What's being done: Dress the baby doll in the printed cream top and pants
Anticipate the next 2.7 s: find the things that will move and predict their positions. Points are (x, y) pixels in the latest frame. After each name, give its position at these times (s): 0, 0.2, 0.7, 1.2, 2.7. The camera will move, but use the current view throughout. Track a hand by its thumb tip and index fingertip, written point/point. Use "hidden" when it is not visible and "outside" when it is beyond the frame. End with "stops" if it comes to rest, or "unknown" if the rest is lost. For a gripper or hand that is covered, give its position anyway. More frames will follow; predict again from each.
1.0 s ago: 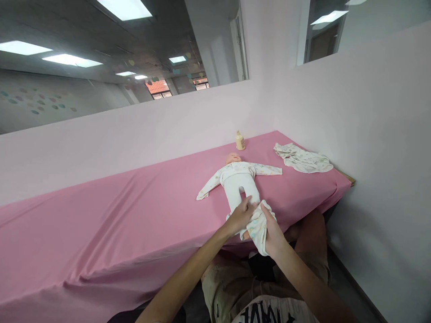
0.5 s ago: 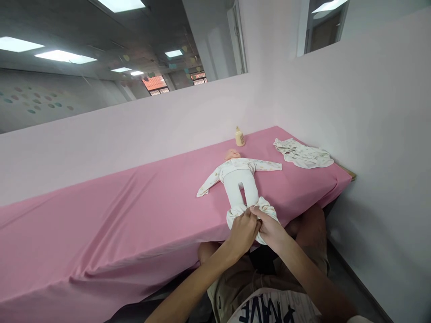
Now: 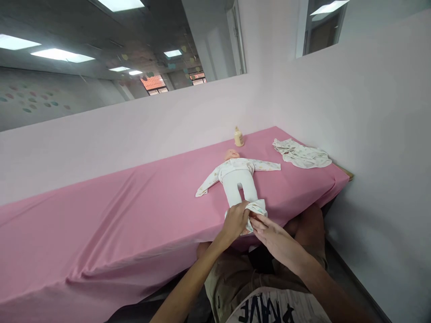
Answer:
left hand: (247, 208)/(252, 212) (249, 211)/(254, 212) (255, 224)/(257, 209) (256, 224)/(254, 200) (243, 206)/(244, 198)
right hand: (257, 229)/(255, 216) (258, 221)/(253, 219) (264, 227)/(262, 226) (262, 221)/(263, 202) (265, 208)/(258, 194)

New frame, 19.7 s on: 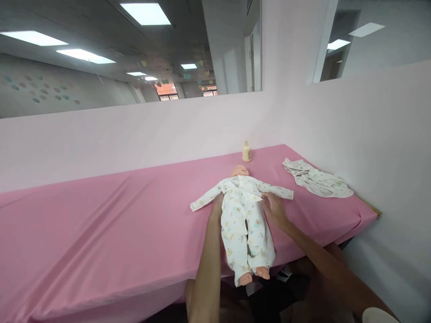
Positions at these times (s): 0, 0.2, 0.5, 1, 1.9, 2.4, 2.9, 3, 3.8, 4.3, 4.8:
printed cream top: (242, 188) (242, 190) (242, 192) (244, 189) (244, 195) (244, 195) (244, 195) (244, 195) (242, 198) stops
right hand: (262, 202)/(260, 198) (264, 202)/(264, 205) (270, 212)/(273, 219) (250, 191)/(248, 196) (267, 233)/(263, 223) (269, 233)/(263, 225) (270, 232)/(263, 226) (270, 230)/(263, 225) (236, 178)/(236, 178) (242, 178)/(238, 177) (240, 175)/(240, 179)

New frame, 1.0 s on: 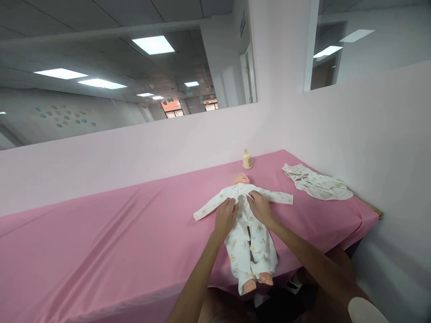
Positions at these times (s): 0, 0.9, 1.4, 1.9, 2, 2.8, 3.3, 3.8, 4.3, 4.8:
printed cream top: (243, 196) (244, 201) (244, 201) (244, 201) (244, 201) (243, 205) stops
left hand: (235, 205)/(236, 210) (225, 220)/(225, 215) (223, 216)/(224, 214) (223, 232)/(225, 240) (225, 230)/(225, 237) (240, 200)/(239, 199) (238, 194)/(237, 199) (238, 186)/(238, 188) (234, 186)/(232, 187) (234, 192)/(235, 191)
right hand: (249, 197)/(248, 202) (268, 237)/(263, 228) (269, 237)/(264, 230) (270, 236)/(264, 231) (270, 234)/(264, 230) (237, 185)/(237, 185) (243, 185)/(239, 184) (240, 182)/(241, 186) (239, 184)/(239, 185) (237, 193)/(236, 191)

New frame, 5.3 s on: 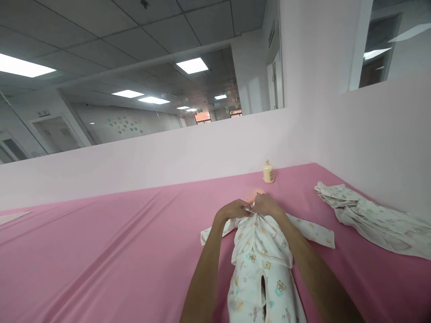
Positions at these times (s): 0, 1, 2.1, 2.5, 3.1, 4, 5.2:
printed cream top: (261, 235) (261, 232) (258, 236) (257, 236) (256, 234) (278, 226) (241, 238)
left hand: (253, 215)/(250, 217) (249, 209)/(248, 211) (253, 224)/(244, 219) (251, 223)/(246, 221) (251, 217)/(243, 215) (225, 210)/(227, 208) (216, 227)/(218, 230)
right hand: (255, 209)/(256, 211) (257, 210)/(260, 216) (262, 218)/(264, 221) (261, 221)/(269, 220) (259, 218)/(263, 220) (315, 214)/(321, 218) (243, 222)/(239, 210)

